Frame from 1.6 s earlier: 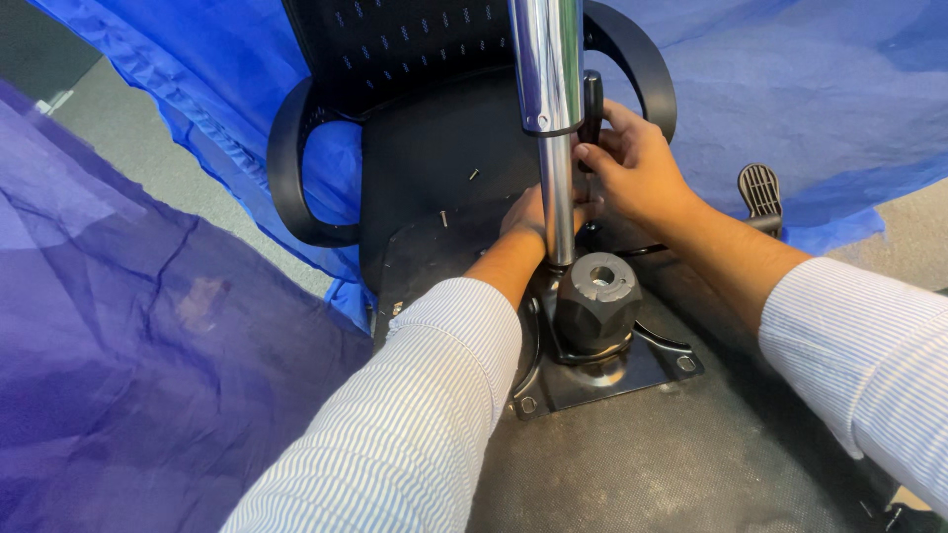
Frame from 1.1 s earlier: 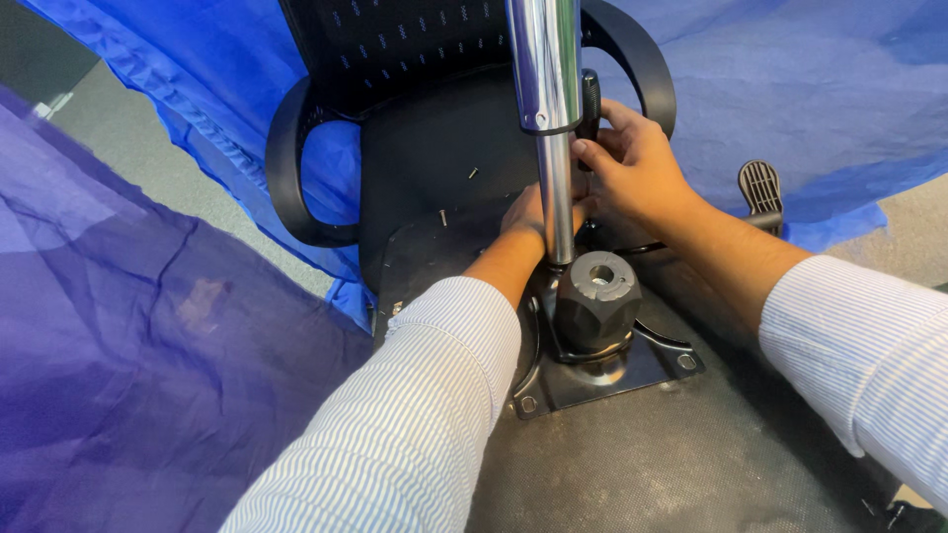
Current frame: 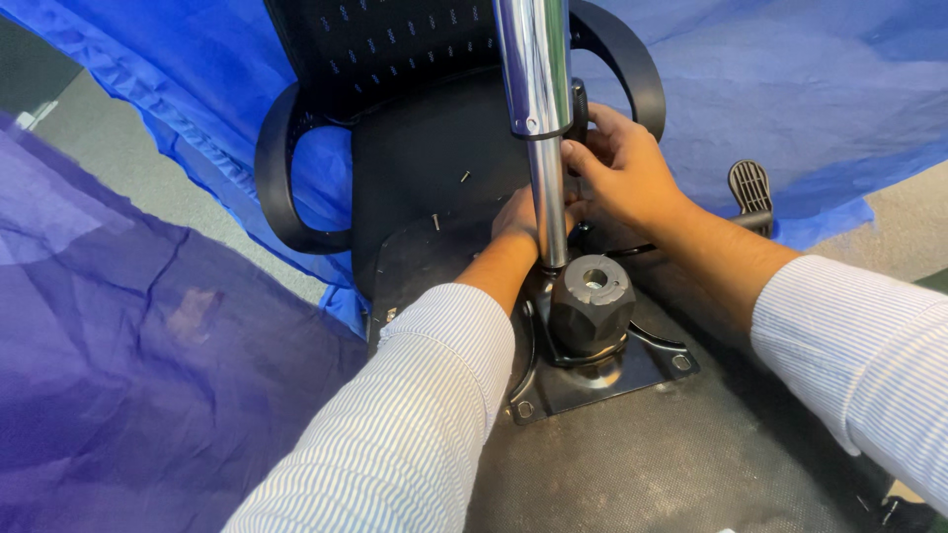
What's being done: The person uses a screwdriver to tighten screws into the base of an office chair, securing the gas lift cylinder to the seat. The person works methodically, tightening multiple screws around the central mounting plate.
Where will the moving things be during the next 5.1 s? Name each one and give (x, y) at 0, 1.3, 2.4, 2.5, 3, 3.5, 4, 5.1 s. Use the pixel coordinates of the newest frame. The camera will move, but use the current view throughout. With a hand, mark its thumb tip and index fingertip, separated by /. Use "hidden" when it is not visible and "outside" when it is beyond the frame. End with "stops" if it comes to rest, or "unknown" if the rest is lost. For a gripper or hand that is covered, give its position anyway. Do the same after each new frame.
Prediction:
black-handled screwdriver: (576, 139) (586, 141) (599, 138) (599, 136) (589, 136) stops
right hand: (563, 149)/(560, 118) (564, 145)/(571, 108) (569, 143)/(598, 66) (572, 136)/(593, 79) (571, 142)/(598, 74) (566, 145)/(584, 84) stops

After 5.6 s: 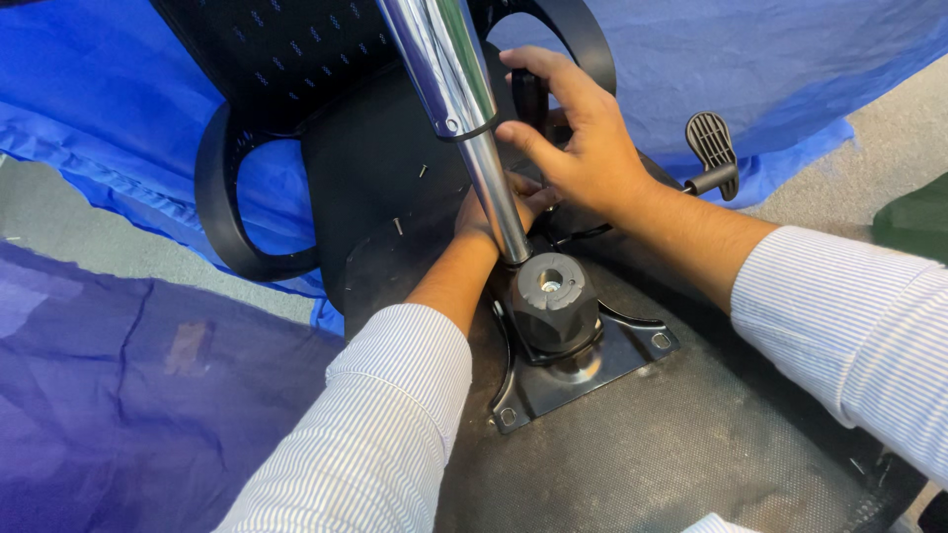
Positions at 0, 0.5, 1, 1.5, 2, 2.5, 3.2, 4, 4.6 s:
left hand: (563, 193)/(535, 196) (560, 208)/(535, 198) (546, 209)/(544, 200) (544, 209)/(540, 207) (546, 210)/(541, 207) (543, 208)/(540, 203) (543, 210)/(541, 206) (541, 207)/(538, 203) (540, 202)/(539, 200)
right hand: (506, 131)/(509, 57) (521, 108)/(513, 42) (525, 103)/(515, 42) (526, 101)/(521, 37) (542, 92)/(529, 35) (538, 89)/(522, 48) (518, 115)/(516, 63) (535, 84)/(527, 45) (542, 83)/(532, 40)

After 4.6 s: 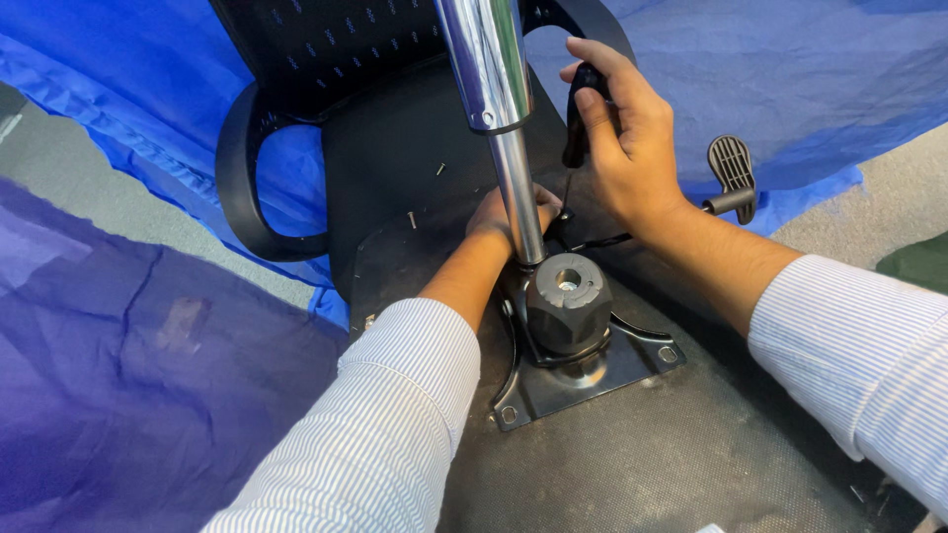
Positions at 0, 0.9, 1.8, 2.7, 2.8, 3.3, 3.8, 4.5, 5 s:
black-handled screwdriver: (579, 135) (574, 141) (589, 135) (579, 131) (591, 130) (644, 127) (636, 136) (514, 195) (402, 194)
left hand: (559, 210)/(557, 208) (551, 208)/(551, 207) (552, 211)/(551, 205) (463, 250)/(462, 250) (470, 255)/(467, 257) (519, 198)/(511, 209) (429, 192)/(448, 200) (440, 222)/(444, 216) (364, 207)/(404, 214)
right hand: (581, 93)/(577, 50) (575, 97)/(568, 47) (605, 88)/(612, 38) (582, 102)/(622, 44) (589, 82)/(619, 39) (661, 76)/(691, 52) (660, 75)/(676, 62) (464, 149)/(469, 93) (350, 160)/(336, 116)

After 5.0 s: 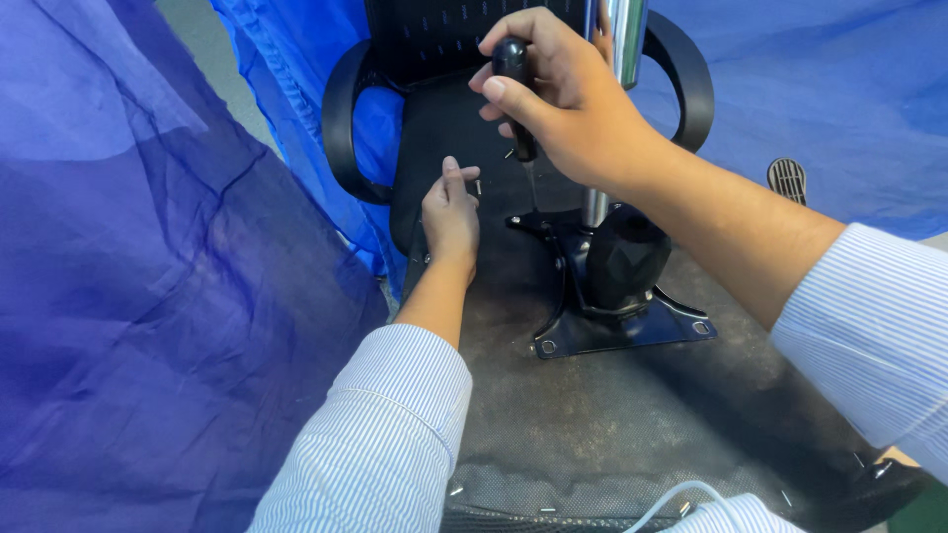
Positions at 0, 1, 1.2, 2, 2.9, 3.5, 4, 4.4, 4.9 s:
black-handled screwdriver: (523, 130) (510, 145) (510, 146) (510, 149) (510, 153) (509, 152) stops
left hand: (451, 161)/(478, 178) (497, 211)/(503, 223) (497, 209)/(504, 218) (495, 216)/(501, 216) (487, 218)/(496, 211) (485, 220)/(494, 215) (493, 226)/(498, 224) stops
right hand: (493, 91)/(491, 55) (485, 97)/(493, 78) (485, 99)/(493, 79) (484, 103)/(489, 85) (489, 113)/(494, 95) (485, 110)/(491, 94) (479, 110)/(481, 99) (478, 107)/(483, 94) (474, 96)/(475, 75)

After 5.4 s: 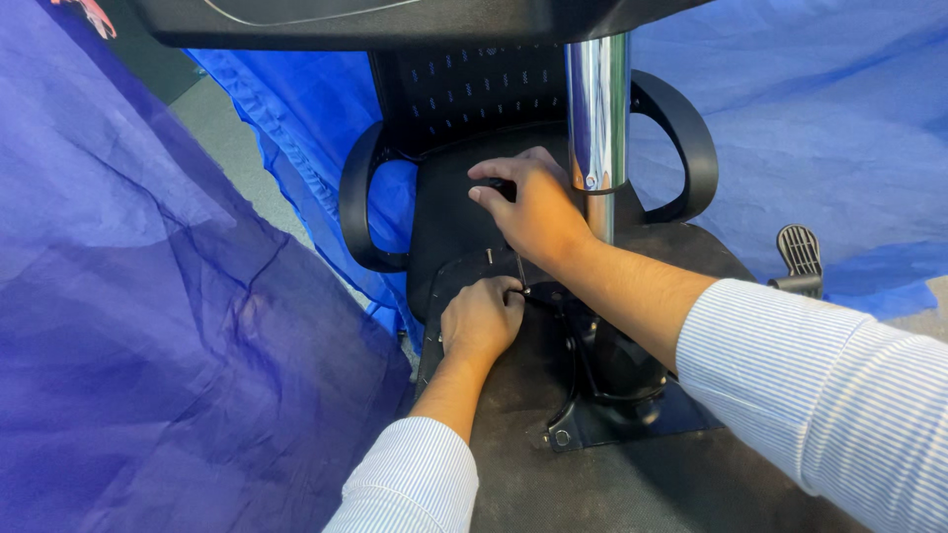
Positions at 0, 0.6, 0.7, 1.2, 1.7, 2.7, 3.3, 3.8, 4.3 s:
right hand: (482, 194)/(482, 176) (494, 178)/(483, 158) (491, 179)/(481, 159) (480, 190)/(481, 170) (480, 194)/(477, 176) (495, 176)/(486, 150) (480, 196)/(482, 171) (481, 197)/(482, 176) (488, 189)/(479, 172)

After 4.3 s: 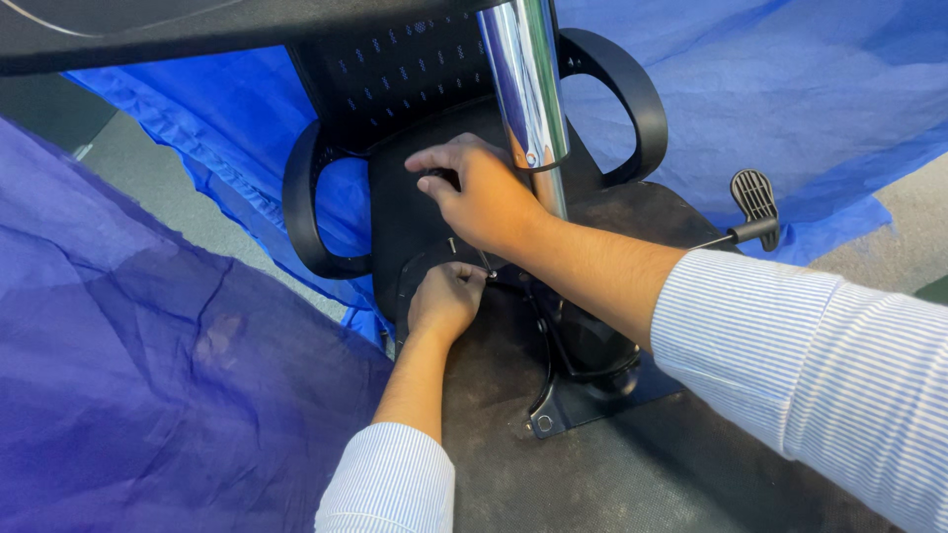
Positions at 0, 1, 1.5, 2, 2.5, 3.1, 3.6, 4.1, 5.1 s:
right hand: (426, 186)/(415, 169) (424, 176)/(410, 158) (420, 182)/(408, 157) (414, 181)/(401, 156) (415, 190)/(406, 170) (421, 204)/(412, 185) (417, 199)/(408, 182) (419, 203)/(409, 191) (423, 193)/(412, 179)

